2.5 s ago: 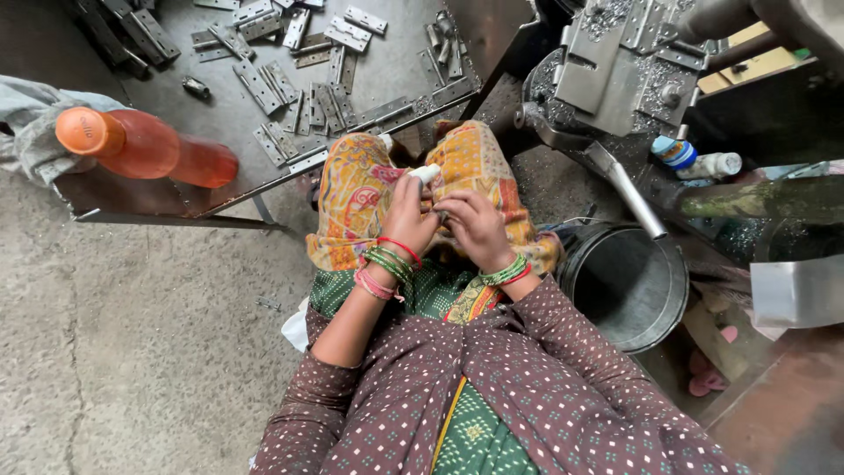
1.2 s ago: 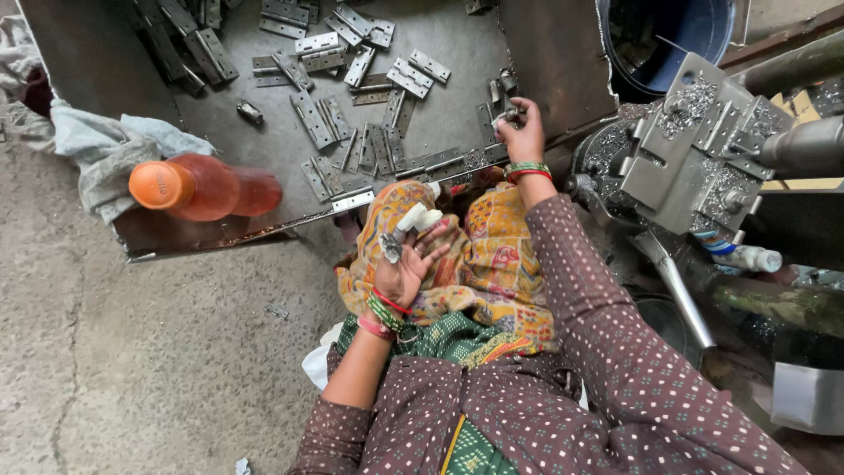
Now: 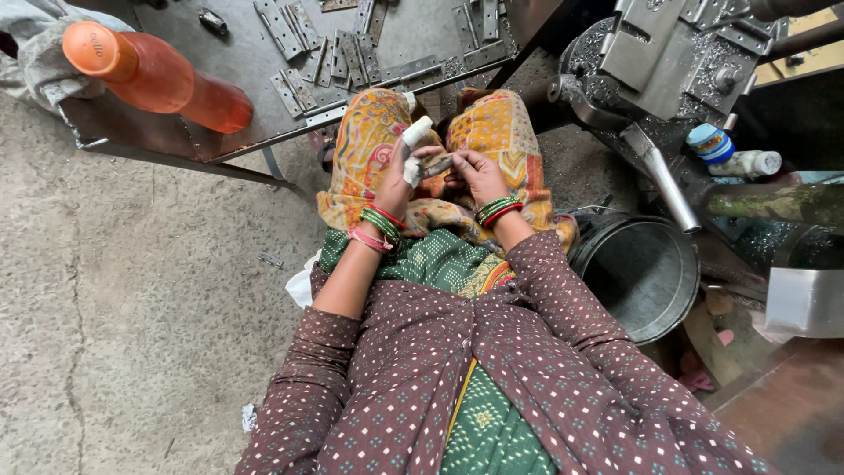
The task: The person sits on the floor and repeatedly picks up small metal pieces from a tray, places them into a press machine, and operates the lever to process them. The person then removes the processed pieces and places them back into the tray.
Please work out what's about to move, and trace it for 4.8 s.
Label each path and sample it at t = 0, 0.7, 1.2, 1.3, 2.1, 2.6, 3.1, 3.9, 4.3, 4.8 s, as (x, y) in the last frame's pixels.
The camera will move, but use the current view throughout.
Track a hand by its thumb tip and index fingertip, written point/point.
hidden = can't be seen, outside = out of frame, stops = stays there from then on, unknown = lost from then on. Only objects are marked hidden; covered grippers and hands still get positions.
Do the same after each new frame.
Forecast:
small metal finger cap: outside outside outside outside (491, 135) (472, 169) hidden hidden hidden hidden
long steel hinge: (280, 26) (280, 26) (280, 26) (280, 26) (280, 26) (280, 26) (280, 26) (275, 29) (269, 33) (261, 39)
left hand: (420, 154)/(424, 122) (422, 154)/(424, 127) (414, 162)/(428, 138) (412, 162)/(427, 139) (409, 152)/(424, 128) (429, 186)/(425, 140) (475, 230)/(469, 175) (315, 50)/(279, 41) (269, 53)/(253, 38) (369, 83)/(363, 52)
right hand: (450, 147)/(440, 148) (441, 151)/(432, 156) outside outside (501, 131)/(490, 119) (486, 158)/(478, 166) (460, 174)/(456, 172) (496, 174)/(490, 176) stops

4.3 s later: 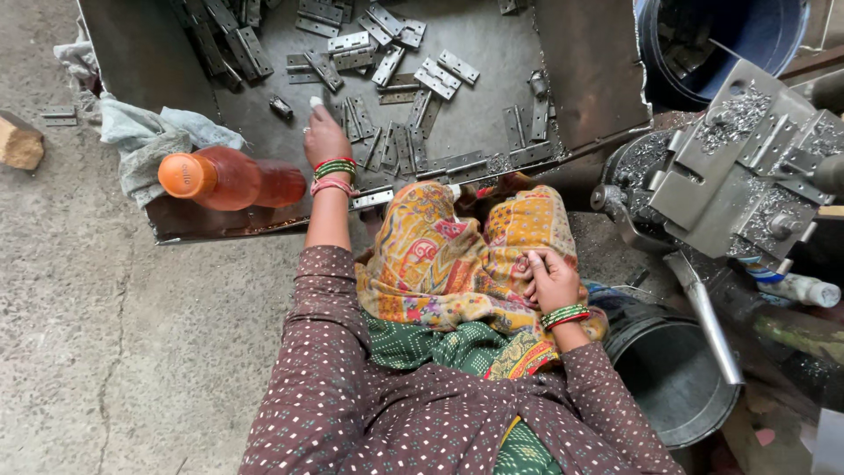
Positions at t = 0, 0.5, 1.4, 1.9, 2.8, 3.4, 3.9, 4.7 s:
steel press lever handle: (712, 336) (712, 336) (712, 336) (712, 336) (655, 258) (618, 283) stops
steel hinge: hidden hidden (452, 100) (670, 179) (703, 142) (710, 143) (729, 125) hidden
left hand: (326, 118)/(313, 104) (416, 151)/(414, 122) (451, 88)/(443, 70) (665, 183)/(660, 164) (674, 183)/(678, 164) (678, 186)/(676, 175) (697, 167)/(698, 153) (695, 146)/(697, 141)
right hand: (533, 255)/(525, 257) (532, 253)/(523, 253) (514, 240)/(507, 242) (522, 254)/(516, 249) (626, 270)/(657, 265) (598, 292)/(617, 293) (600, 291)/(613, 293) (600, 290)/(620, 292)

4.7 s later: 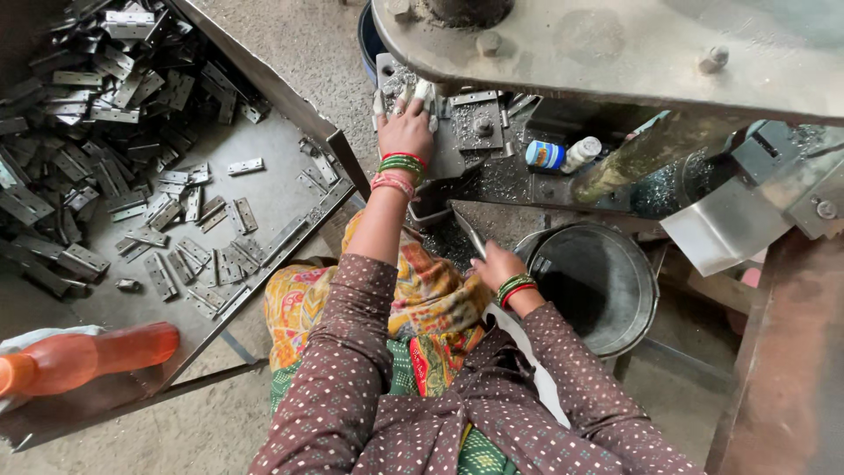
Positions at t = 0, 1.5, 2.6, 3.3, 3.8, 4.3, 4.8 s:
steel press lever handle: (472, 237) (479, 229) (473, 241) (475, 241) (476, 240) (478, 247) (504, 239)
steel hinge: hidden (437, 139) (430, 114) (427, 109) (428, 94) stops
left hand: (422, 121)/(426, 117) (437, 164)/(432, 158) (436, 151)/(433, 144) (437, 148)/(435, 145) (435, 133)/(435, 126) (436, 128)/(437, 121) (373, 155)/(363, 130)
right hand: (471, 256)/(489, 247) (473, 235)/(486, 220) (467, 258)/(483, 244) (470, 261)/(488, 249) (475, 257)/(490, 251) (470, 250)/(486, 243) (494, 254)/(510, 232)

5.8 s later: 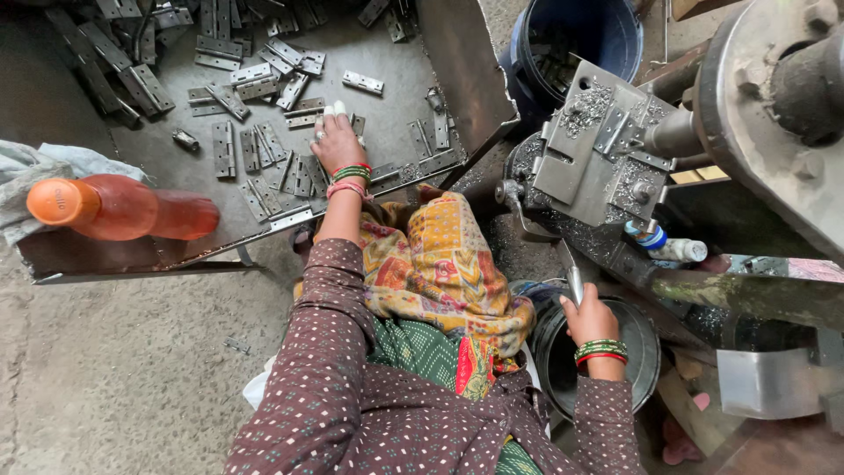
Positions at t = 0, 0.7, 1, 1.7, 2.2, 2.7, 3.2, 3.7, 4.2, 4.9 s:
steel press lever handle: (574, 280) (576, 285) (574, 280) (556, 266) (545, 261) (547, 252) (548, 257) (537, 271) (534, 273) (542, 267)
steel hinge: (355, 127) (353, 145) (352, 153) (459, 160) (570, 172) (569, 157) (571, 143) (576, 144) (575, 139) (588, 117)
left hand: (358, 138)/(339, 101) (345, 133)/(360, 110) (335, 141)/(337, 129) (449, 139)/(443, 114) (538, 221)/(538, 197) (556, 192)/(555, 182) (566, 173)/(558, 168) (568, 176)/(567, 161) (569, 171)/(564, 161) (574, 157)/(571, 150)
right hand: (563, 298)/(581, 294) (563, 299)/(582, 296) (562, 297)/(580, 293) (545, 285)/(565, 284) (531, 281)/(554, 278) (534, 271)/(558, 268) (534, 272)/(556, 273) (526, 281)/(543, 282) (525, 280)/(540, 283) (531, 275)/(548, 279)

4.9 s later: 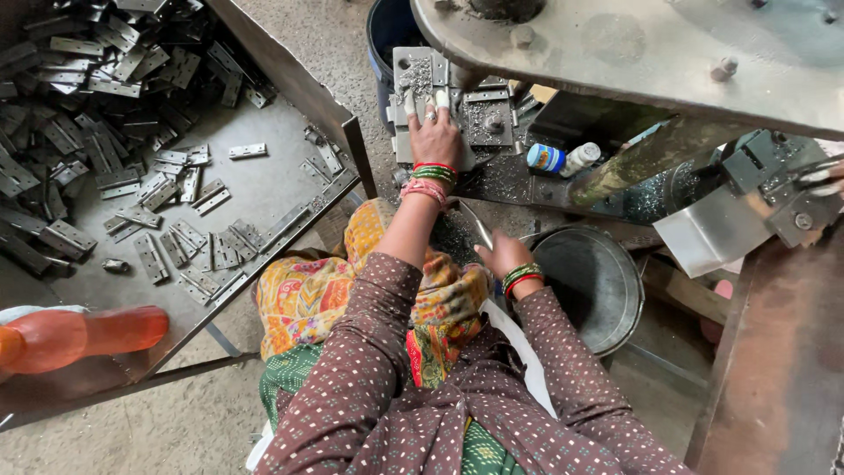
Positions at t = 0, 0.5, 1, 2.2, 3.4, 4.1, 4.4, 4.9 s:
steel hinge: (443, 90) (441, 84) (438, 90) (447, 150) (436, 150) (441, 115) (441, 110) (438, 102)
left hand: (450, 126)/(447, 122) (447, 120)/(445, 119) (442, 127)/(440, 124) (436, 180)/(437, 160) (436, 181)/(427, 159) (444, 144)/(441, 132) (447, 144)/(444, 136) (442, 141)/(439, 129)
right hand: (474, 243)/(493, 240) (472, 244)/(494, 234) (469, 253)/(484, 247) (483, 221)/(494, 209) (486, 221)/(492, 215) (470, 243)/(488, 231) (465, 254)/(482, 239) (467, 251)/(483, 245)

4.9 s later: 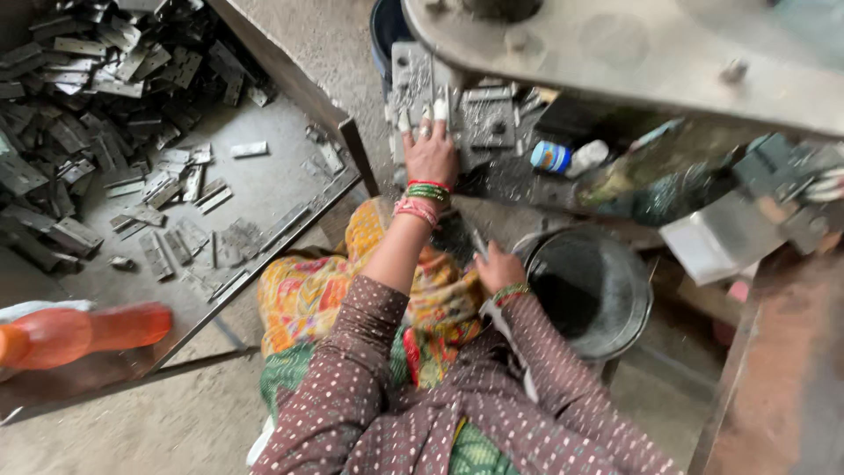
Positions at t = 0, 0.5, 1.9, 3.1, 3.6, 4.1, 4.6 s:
steel press lever handle: (479, 243) (479, 240) (520, 218) (506, 252) (484, 219) stops
steel hinge: hidden hidden (260, 237) (488, 210) (451, 152) (451, 131) (448, 113)
left hand: (445, 140)/(442, 127) (444, 127)/(443, 124) (254, 235)/(257, 225) (468, 210)/(470, 195) (436, 178)/(420, 158) (458, 150)/(454, 145) (455, 140)/(452, 136)
right hand: (471, 251)/(487, 244) (472, 247)/(489, 234) (511, 229)/(526, 212) (494, 226)/(489, 212) (489, 222)/(491, 207) (488, 224)/(495, 214) (486, 228)/(493, 215)

